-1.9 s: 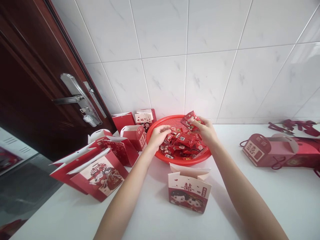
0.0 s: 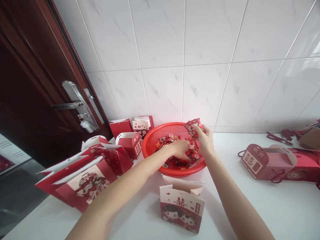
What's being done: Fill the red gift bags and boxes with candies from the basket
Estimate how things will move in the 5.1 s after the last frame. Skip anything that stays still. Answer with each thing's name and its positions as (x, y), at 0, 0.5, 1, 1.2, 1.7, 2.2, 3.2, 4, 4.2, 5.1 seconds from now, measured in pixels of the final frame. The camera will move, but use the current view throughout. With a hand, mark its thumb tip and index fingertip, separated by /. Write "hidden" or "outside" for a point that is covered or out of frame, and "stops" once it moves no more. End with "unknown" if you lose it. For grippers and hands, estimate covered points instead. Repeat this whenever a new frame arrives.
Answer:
left hand: (190, 162)/(193, 155) (185, 155)/(186, 151) unknown

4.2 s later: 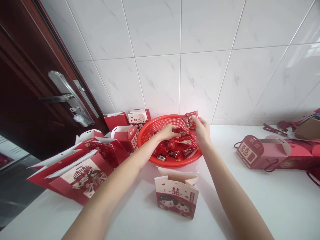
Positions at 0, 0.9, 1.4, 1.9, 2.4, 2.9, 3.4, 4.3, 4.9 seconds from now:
bunch of red wrapped candies: (190, 120) (189, 119) (188, 120) (186, 119) (194, 119) (188, 165) (181, 177) (181, 190) (184, 205)
red and cream gift box with cartoon couple: (176, 195) (176, 195) (176, 195) (176, 195) (179, 195) (185, 195) (185, 201) (187, 201) (187, 210)
left hand: (182, 135)/(179, 136) (180, 119)/(179, 121) (182, 119)/(179, 121) (182, 119)/(180, 120) (166, 168)/(167, 175) (176, 177)/(179, 175) (167, 202)/(179, 173) (166, 213)/(182, 182) (167, 233)/(177, 206)

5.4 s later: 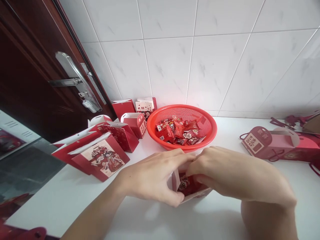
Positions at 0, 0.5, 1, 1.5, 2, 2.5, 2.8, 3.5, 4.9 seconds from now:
red and cream gift box with cartoon couple: (192, 187) (193, 185) (195, 181) (195, 178) (194, 172) (196, 174) (195, 175) stops
left hand: (181, 197)/(194, 176) (183, 193)/(201, 165) (187, 172)/(194, 159) (192, 164)/(198, 161) (187, 161)/(196, 155) (186, 154)/(199, 140) (189, 153)/(195, 141) (186, 152)/(196, 152) (187, 156)/(193, 150)

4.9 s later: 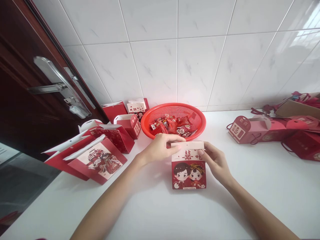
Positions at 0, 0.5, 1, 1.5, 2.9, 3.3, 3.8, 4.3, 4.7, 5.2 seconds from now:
left hand: (181, 148)/(186, 143) (191, 149)/(193, 144) (192, 151)/(196, 144) (179, 147)/(182, 146) (176, 149)/(176, 152) (178, 149)/(171, 157) (175, 152)/(176, 155) stops
right hand: (198, 149)/(193, 148) (196, 151)/(189, 147) (198, 148)/(190, 150) (200, 147)/(197, 154) (200, 147)/(197, 154) (201, 148)/(197, 154) (201, 147)/(197, 153) (201, 147)/(197, 153) (200, 147)/(199, 156) (200, 147)/(196, 153)

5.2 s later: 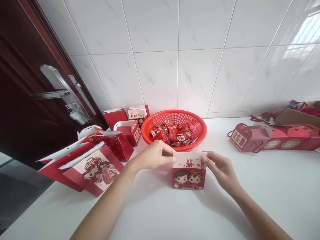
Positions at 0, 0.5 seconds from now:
red and cream gift box with cartoon couple: (190, 171) (198, 169)
left hand: (177, 162)/(177, 165) (178, 162)/(182, 151)
right hand: (202, 156)/(198, 162) (211, 151)/(207, 156)

